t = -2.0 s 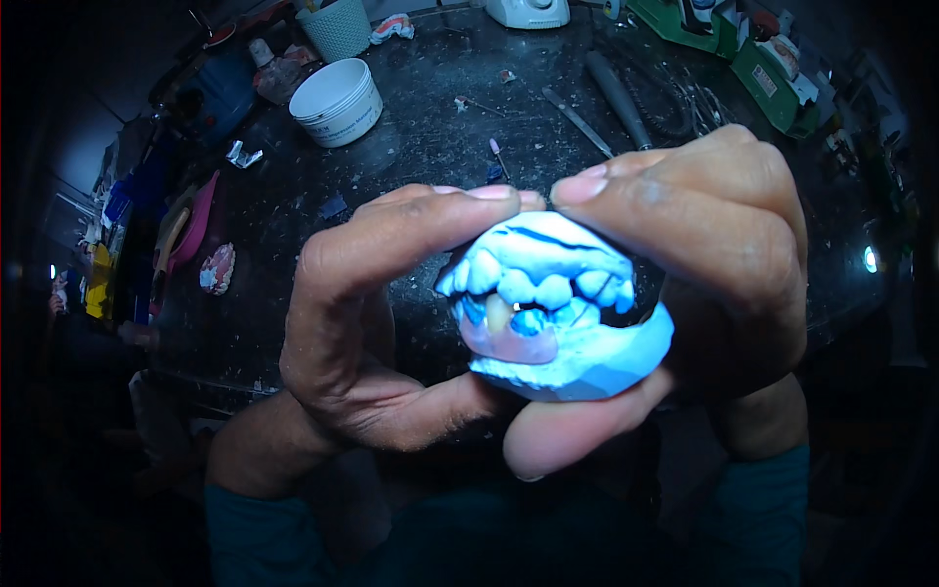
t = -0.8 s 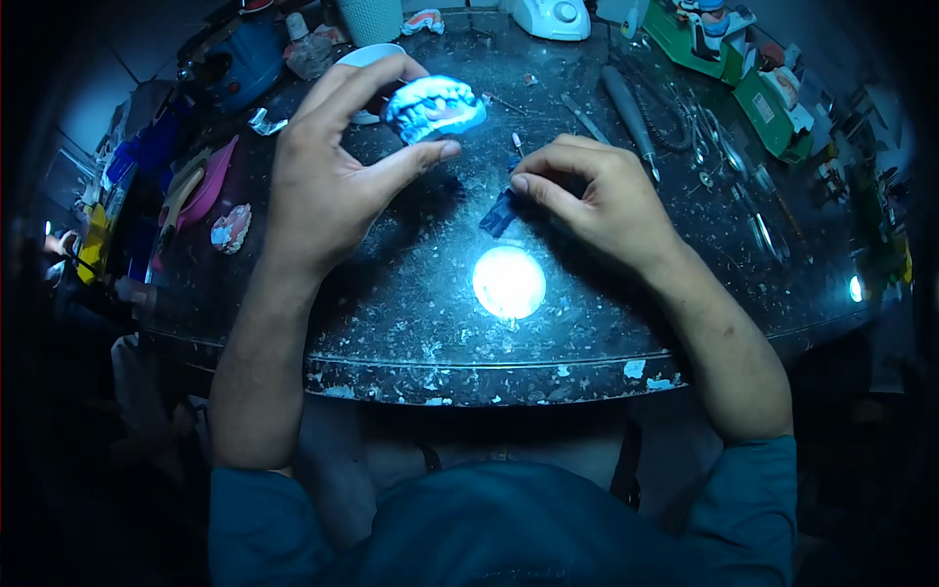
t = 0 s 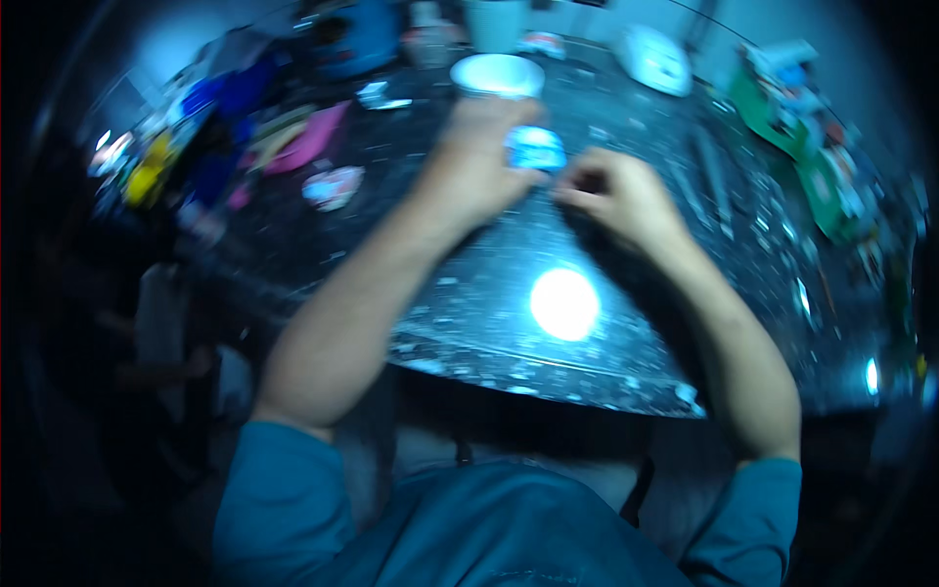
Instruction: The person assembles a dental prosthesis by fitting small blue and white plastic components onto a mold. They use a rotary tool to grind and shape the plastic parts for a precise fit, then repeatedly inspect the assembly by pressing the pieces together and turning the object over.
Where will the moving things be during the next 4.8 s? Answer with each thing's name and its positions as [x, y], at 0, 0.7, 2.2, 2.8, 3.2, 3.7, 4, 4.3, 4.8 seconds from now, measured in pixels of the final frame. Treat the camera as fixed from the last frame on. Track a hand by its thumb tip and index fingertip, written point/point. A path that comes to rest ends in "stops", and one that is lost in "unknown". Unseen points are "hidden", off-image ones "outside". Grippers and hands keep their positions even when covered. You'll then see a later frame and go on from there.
blue upper dental cast: [534, 141] [601, 199] [601, 197] [600, 198] [601, 198] [602, 199] [593, 190] [595, 172] [604, 141]
blue lower dental cast with pink prosthesis: [537, 158] [610, 218] [567, 214] [565, 216] [565, 216] [562, 213] [561, 200] [569, 184] [591, 150]
small piece of blue articulating paper: hidden hidden [608, 200] [604, 202] [603, 203] [610, 202] [608, 206] [611, 176] [613, 118]
left hand: [533, 175]/[534, 119] [598, 226]/[598, 185] [582, 203]/[583, 184] [582, 203]/[582, 185] [580, 201]/[582, 186] [575, 206]/[582, 185] [561, 221]/[582, 172] [569, 199]/[582, 155] [610, 174]/[597, 130]
right hand: [563, 195]/[567, 187] [644, 186]/[643, 176] [615, 202]/[623, 197] [611, 206]/[618, 203] [612, 201]/[618, 200] [608, 205]/[622, 207] [617, 197]/[620, 196] [619, 187]/[624, 179] [608, 200]/[626, 131]

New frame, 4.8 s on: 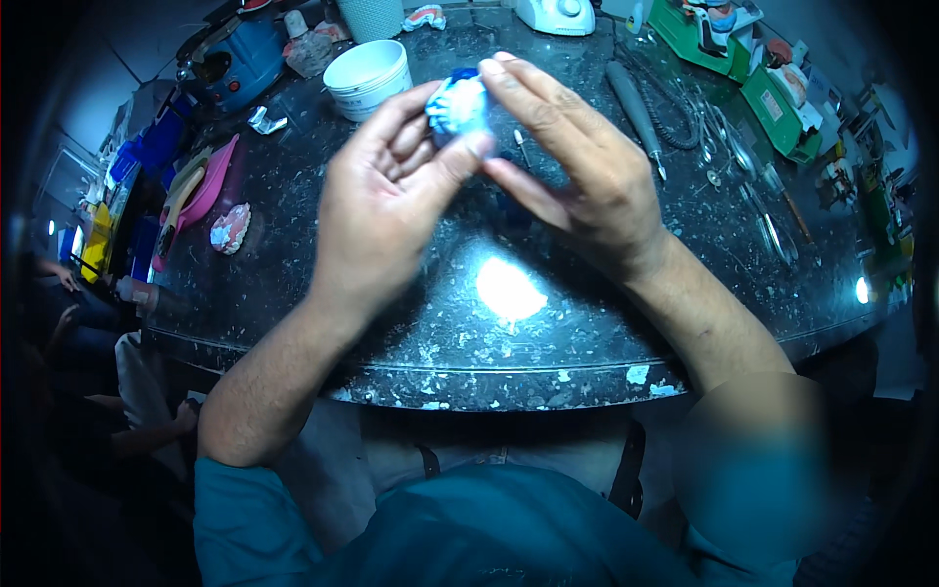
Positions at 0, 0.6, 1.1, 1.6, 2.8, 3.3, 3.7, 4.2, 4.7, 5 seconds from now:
blue upper dental cast: [452, 106] [479, 156] [482, 164] [480, 164] [482, 166] [378, 159] [384, 140] hidden hidden hidden
blue lower dental cast with pink prosthesis: [472, 117] [485, 174] [468, 185] [467, 187] [469, 188] [460, 184] [485, 168] [489, 151] [483, 163] [484, 164]
gray rotary tool handpiece: [634, 110] [634, 110] [634, 110] [634, 110] [634, 110] [634, 110] [625, 110] outside [667, 316] [660, 310]
small piece of blue articulating paper: [464, 75] [486, 137] [498, 175] [497, 180] hidden [577, 173] stops
left hand: [475, 142]/[461, 93] [462, 193]/[476, 131] [457, 181]/[468, 153] [459, 181]/[464, 156] [464, 184]/[466, 153] [388, 157]/[365, 122] [467, 200]/[477, 162] [449, 175]/[461, 118] [445, 188]/[423, 121] [451, 193]/[423, 127]
right hand: [492, 172]/[483, 85] [536, 130]/[529, 146] [508, 169]/[505, 192] [505, 174]/[498, 189] [536, 166]/[529, 181] [612, 109]/[652, 120] [607, 117]/[640, 117] [761, 87]/[717, 52] [563, 326]/[617, 285] [564, 321]/[618, 281]

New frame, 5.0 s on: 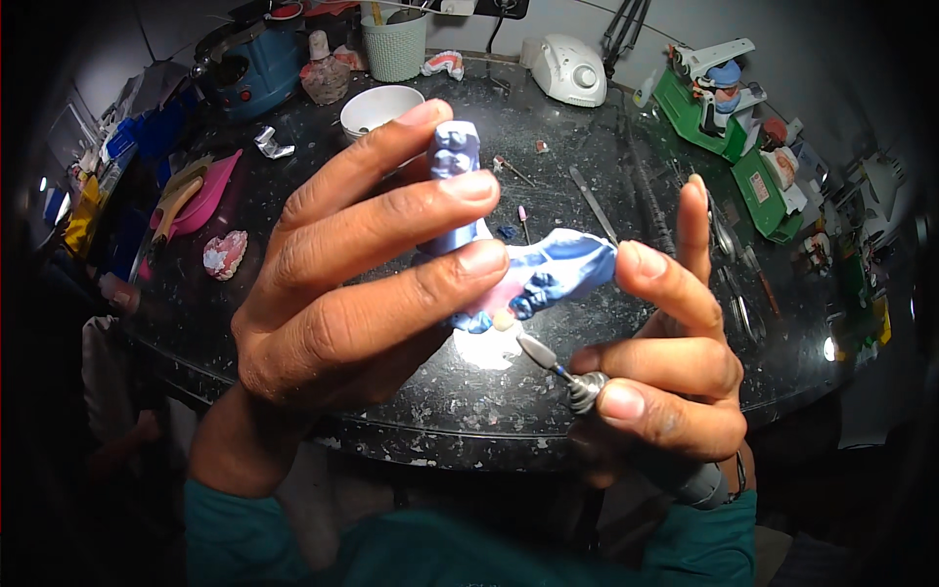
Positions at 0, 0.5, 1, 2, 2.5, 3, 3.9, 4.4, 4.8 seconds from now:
blue lower dental cast with pink prosthesis: [508, 264] [513, 274] [517, 277] [519, 283] [518, 283] [518, 288] [520, 290] [510, 274] [509, 274]
gray rotary tool handpiece: [650, 442] [648, 445] [649, 448] [649, 455] stops
left hand: [483, 300]/[481, 255] [487, 309]/[483, 267] [491, 310]/[488, 271] [490, 313]/[494, 281] [488, 316]/[489, 289] [486, 322]/[482, 295] [484, 319]/[485, 300] [484, 308]/[488, 301] [482, 305]/[487, 304]
right hand: [566, 419]/[618, 404] [568, 412]/[614, 410] [565, 417]/[614, 409] [571, 408]/[614, 412] [569, 407]/[614, 415] [561, 402]/[610, 421] [563, 399]/[610, 425] [564, 428]/[610, 417] [562, 423]/[604, 412]

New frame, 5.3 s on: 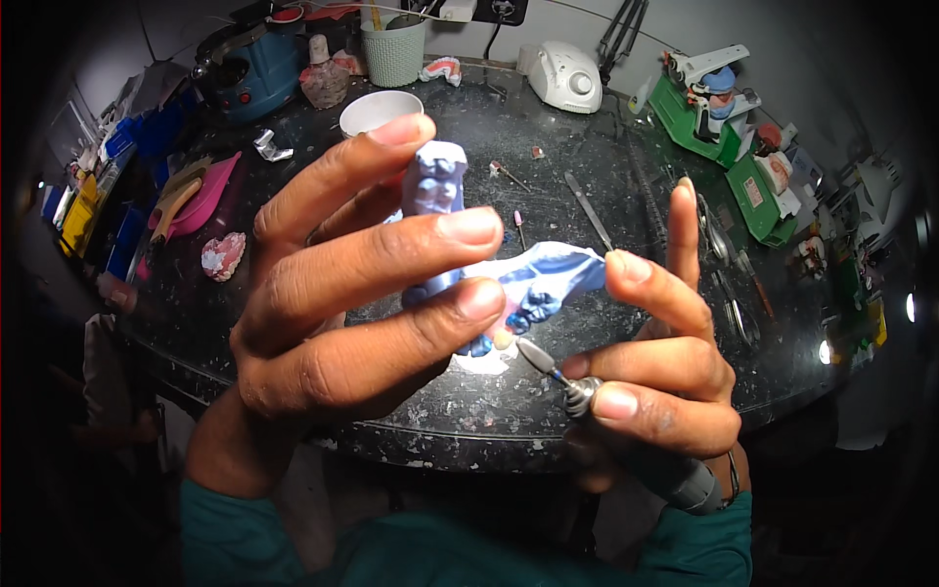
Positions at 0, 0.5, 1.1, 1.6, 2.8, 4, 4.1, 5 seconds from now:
blue lower dental cast with pink prosthesis: [505, 274] [504, 273] [502, 271] [501, 269] [504, 268] [481, 185] [477, 179] [475, 204]
gray rotary tool handpiece: [646, 448] [647, 449] [646, 451] hidden [648, 446] [700, 187] [684, 181] [625, 186]

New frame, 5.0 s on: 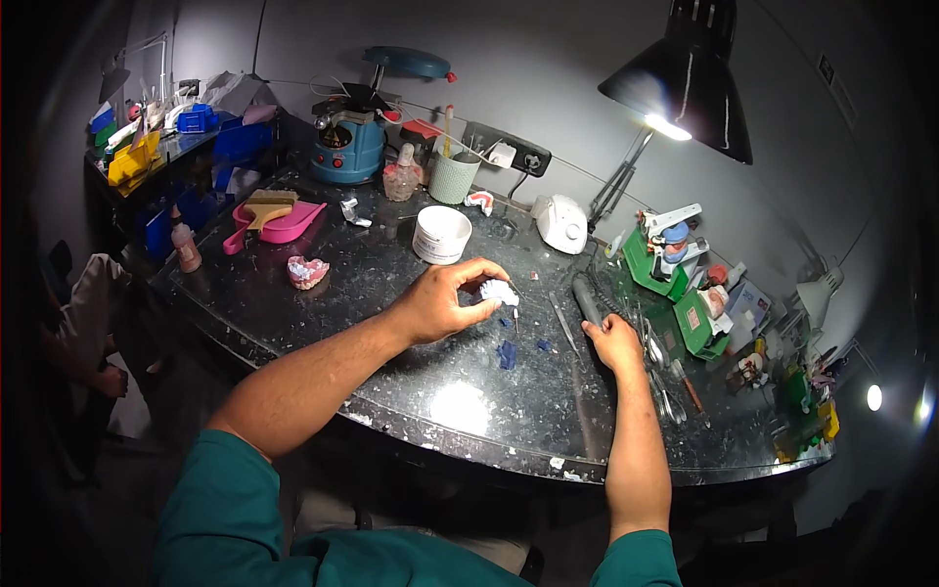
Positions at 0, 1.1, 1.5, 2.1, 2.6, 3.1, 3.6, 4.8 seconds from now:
blue upper dental cast: [444, 298] [444, 298] [444, 298] [444, 298] [439, 292] [434, 286] [516, 287] [516, 296]
blue lower dental cast with pink prosthesis: [499, 293] [491, 311] [489, 315] [497, 296] [518, 308] [576, 298] [526, 303] [521, 305]
left hand: [498, 307]/[504, 284] [484, 325]/[494, 301] [483, 329]/[490, 304] [488, 313]/[493, 283] [493, 279]/[504, 275] [428, 301]/[456, 274] [500, 290]/[515, 269] [506, 308]/[511, 282]
right hand: [585, 326]/[606, 335] [582, 328]/[601, 330] [581, 327]/[599, 330] [593, 315]/[611, 323] [511, 324]/[533, 285] [605, 294]/[571, 287] [512, 337]/[551, 280] [511, 338]/[539, 277]

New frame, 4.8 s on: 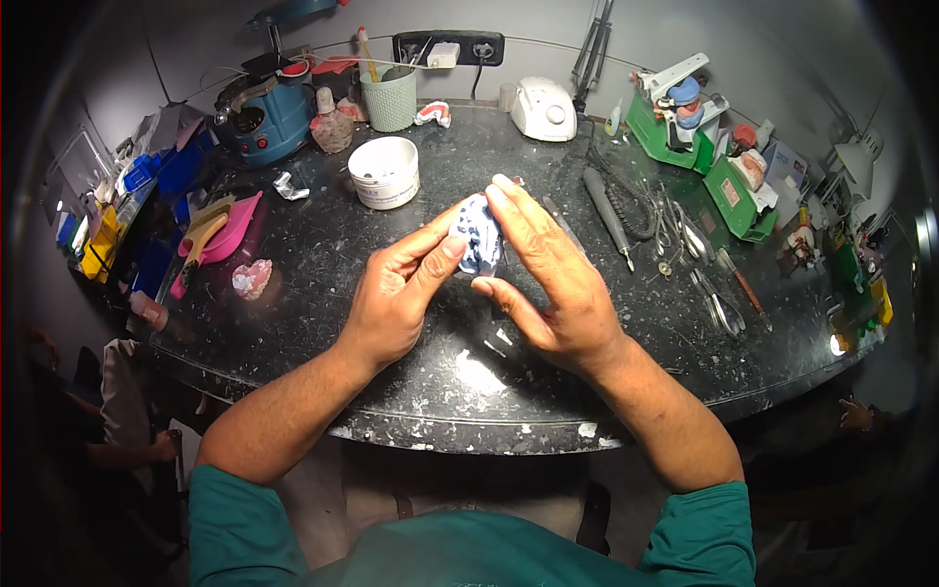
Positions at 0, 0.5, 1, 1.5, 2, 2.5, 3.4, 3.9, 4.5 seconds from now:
blue upper dental cast: [468, 232] [488, 229] [495, 243] stops
blue lower dental cast with pink prosthesis: [486, 239] [497, 253] [501, 273] stops
left hand: [465, 250]/[472, 207] [483, 282]/[477, 213] [469, 297]/[478, 216] [478, 307]/[476, 227] [475, 307]/[479, 225] stops
right hand: [485, 288]/[492, 196] [500, 274]/[516, 190] [496, 305]/[503, 214] [500, 305]/[504, 223] [498, 310]/[505, 221] [502, 308]/[504, 223] stops

